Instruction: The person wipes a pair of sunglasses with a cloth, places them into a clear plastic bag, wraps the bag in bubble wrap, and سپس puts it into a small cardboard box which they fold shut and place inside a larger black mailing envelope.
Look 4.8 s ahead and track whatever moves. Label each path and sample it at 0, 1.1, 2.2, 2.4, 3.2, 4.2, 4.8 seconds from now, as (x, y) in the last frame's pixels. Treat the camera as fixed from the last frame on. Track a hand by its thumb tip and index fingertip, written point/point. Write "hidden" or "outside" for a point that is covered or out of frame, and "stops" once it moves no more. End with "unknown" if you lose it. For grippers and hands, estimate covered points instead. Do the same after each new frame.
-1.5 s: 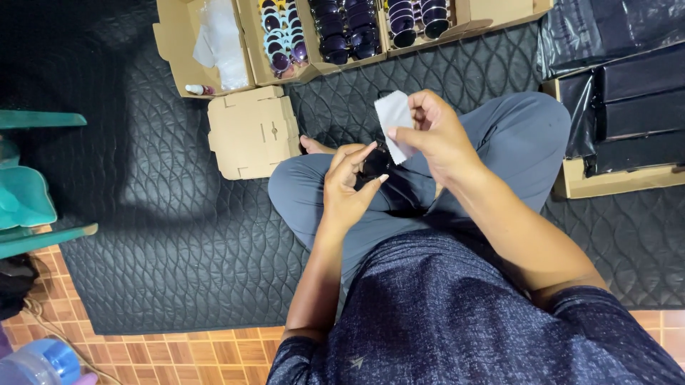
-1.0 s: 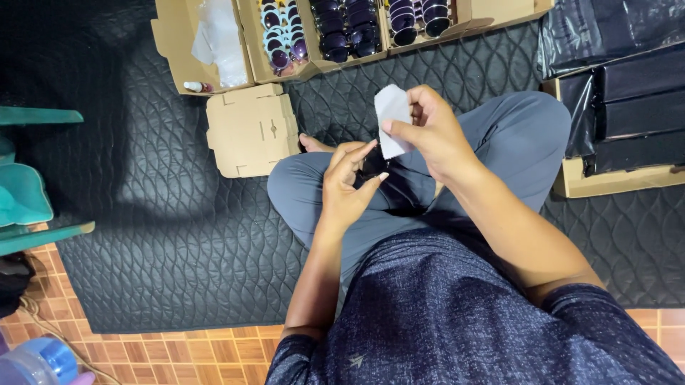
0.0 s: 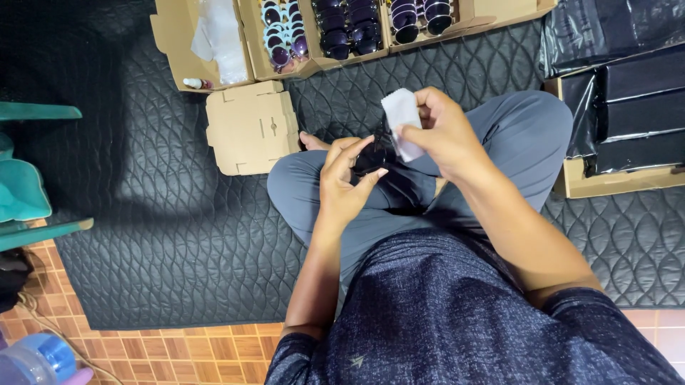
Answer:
black oval sunglasses: (381, 145) (383, 144) (385, 145) (386, 142) (383, 131) (382, 146) (371, 160)
white cleaning cloth: (404, 122) (401, 113) (405, 113) (406, 114) (411, 127) (402, 110) (390, 129)
right hand: (397, 129)/(403, 110) (400, 102)/(406, 110) (401, 111)/(404, 111) (406, 104)/(408, 110) (413, 119)/(409, 117) (416, 133)/(411, 123) (398, 134)/(390, 130)

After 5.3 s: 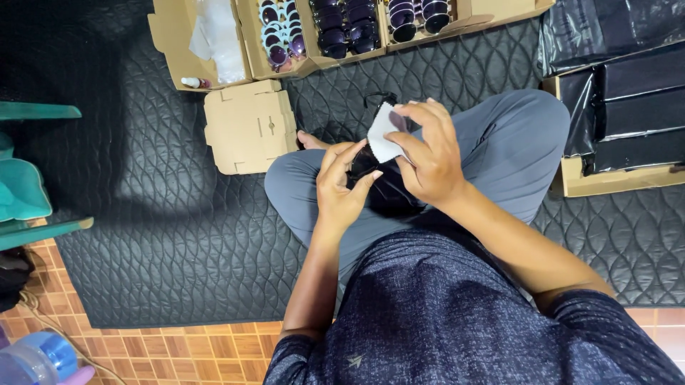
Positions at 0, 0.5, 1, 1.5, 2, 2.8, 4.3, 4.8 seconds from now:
black oval sunglasses: (367, 153) (374, 142) (370, 156) (380, 124) (374, 120) (367, 133) (371, 154) (381, 151)
white cleaning cloth: (386, 133) (416, 87) (386, 115) (363, 161) (376, 152) (490, 96) (400, 116) (435, 129)
left hand: (378, 170)/(362, 140) (376, 175)/(362, 144) (379, 176)/(363, 142) (375, 166)/(361, 139) (373, 166)/(362, 141) (370, 168)/(355, 137) (375, 180)/(362, 149) (372, 180)/(374, 148)
right hand: (391, 147)/(387, 135) (429, 108)/(418, 98) (393, 143)/(383, 112) (375, 196)/(357, 167) (382, 185)/(368, 153) (500, 112)/(496, 87) (405, 145)/(398, 111) (430, 133)/(439, 88)

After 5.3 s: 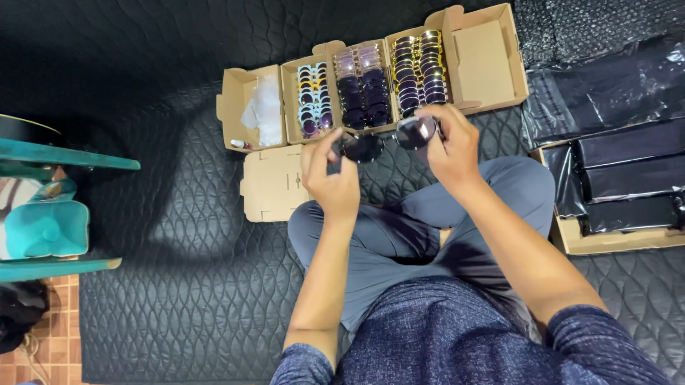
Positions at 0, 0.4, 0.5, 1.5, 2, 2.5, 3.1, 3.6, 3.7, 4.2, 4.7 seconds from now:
black oval sunglasses: (389, 138) (418, 105) (426, 104) (368, 106) (355, 117) (362, 125) (382, 124) (375, 94) (373, 96) (383, 136) (382, 153)
white cleaning cloth: (427, 130) (415, 125) (400, 107) (408, 135) (394, 155) (410, 149) (435, 139) (437, 98) (438, 97) (438, 139) (433, 151)
left hand: (338, 160)/(341, 130) (384, 146)/(363, 108) (406, 156)/(379, 114) (305, 112)/(322, 93) (318, 110)/(349, 94) (314, 112)/(333, 99) (341, 130)/(337, 121) (331, 134)/(338, 143) (330, 138)/(341, 146) (343, 135)/(334, 120) (347, 135)/(341, 126)
right hand: (434, 120)/(417, 116) (420, 99)/(413, 93) (416, 82)/(408, 83) (410, 102)/(415, 80) (405, 132)/(417, 120) (426, 108)/(429, 107) (423, 113)/(422, 106) (424, 112)/(422, 118) (424, 114)/(422, 120) (427, 106)/(430, 97) (411, 121)/(409, 113)

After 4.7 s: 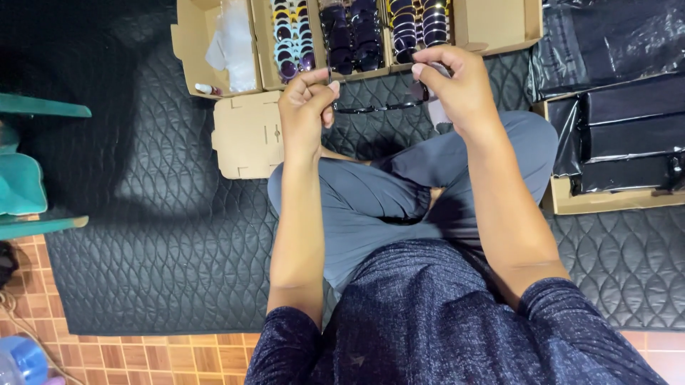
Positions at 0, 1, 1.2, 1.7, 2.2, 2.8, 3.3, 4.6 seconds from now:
black oval sunglasses: (378, 107) (375, 108) (375, 112) (396, 91) (405, 103) (434, 101) (428, 96) (425, 100)
white cleaning cloth: (437, 107) hidden hidden (404, 120) (397, 123) (419, 115) (252, 84) (230, 60)
left hand: (336, 84)/(329, 72) (358, 105)/(373, 99) (356, 108)/(375, 103) (360, 118)/(363, 105) (379, 128)/(379, 110) (401, 126)/(402, 122) (244, 85)/(244, 78) (210, 63)/(213, 59)
right hand: (414, 69)/(412, 58) (386, 110)/(385, 88) (387, 117)/(387, 97) (396, 100)/(403, 90) (398, 113)/(404, 110) (423, 108)/(430, 107) (419, 106)/(425, 103) (421, 111)/(423, 110)

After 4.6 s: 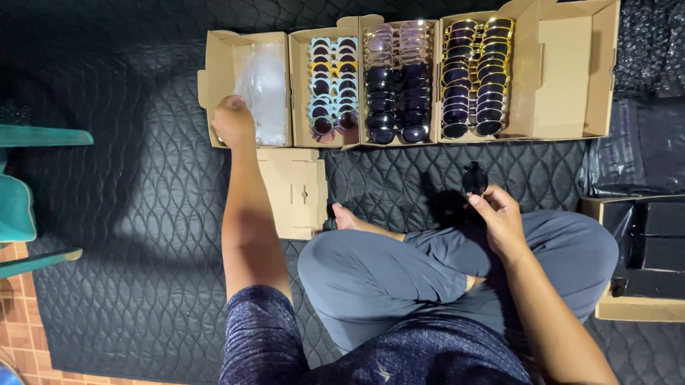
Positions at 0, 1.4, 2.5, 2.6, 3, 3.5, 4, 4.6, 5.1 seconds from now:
black oval sunglasses: (475, 184) (489, 262) (454, 248) (455, 246) (439, 240) (445, 245) (484, 264) (483, 290) (482, 306)
clear plastic bag: (257, 81) (395, 207) (422, 232) (416, 229) (442, 237) (449, 243) (488, 259) (483, 282) (480, 297)
left hand: (238, 105)/(241, 101) (410, 215)/(410, 208) (454, 254)/(450, 242) (433, 240)/(431, 223) (468, 251)/(454, 219) (440, 249)/(434, 214) (414, 255)/(419, 225) (499, 269)/(490, 248) (475, 263)/(474, 259)
right hand: (470, 195)/(472, 193) (504, 274)/(500, 264) (490, 274)/(502, 270) (490, 272)/(505, 272) (485, 278)/(493, 264) (486, 265)/(496, 257) (524, 261)/(536, 260) (508, 257)/(514, 250) (508, 269)/(510, 269)

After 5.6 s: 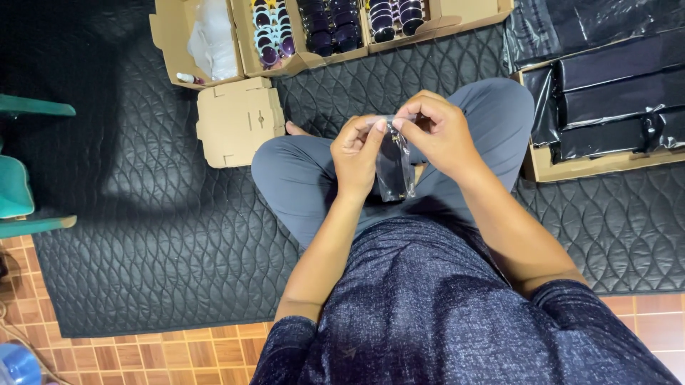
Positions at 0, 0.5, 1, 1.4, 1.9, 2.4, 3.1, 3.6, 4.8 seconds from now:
black oval sunglasses: (393, 164) (401, 178) (403, 167) (406, 158) (404, 157) (400, 142) (401, 126) (371, 123) (375, 137)
clear plastic bag: (393, 157) (400, 173) (403, 163) (406, 156) (404, 154) (400, 137) (400, 122) (369, 119) (373, 133)
left hand: (383, 121)/(383, 116) (393, 141)/(391, 135) (389, 137)/(391, 133) (394, 134)/(396, 134) (390, 133)/(393, 133) (377, 126)/(384, 123) (380, 115)/(383, 112) (342, 106)/(346, 106) (341, 116)/(341, 115)
right hand: (397, 121)/(397, 116) (396, 138)/(401, 137) (403, 133)/(409, 137) (401, 132)/(406, 134) (401, 130)/(406, 134) (406, 118)/(405, 121) (408, 92)/(403, 96) outside outside

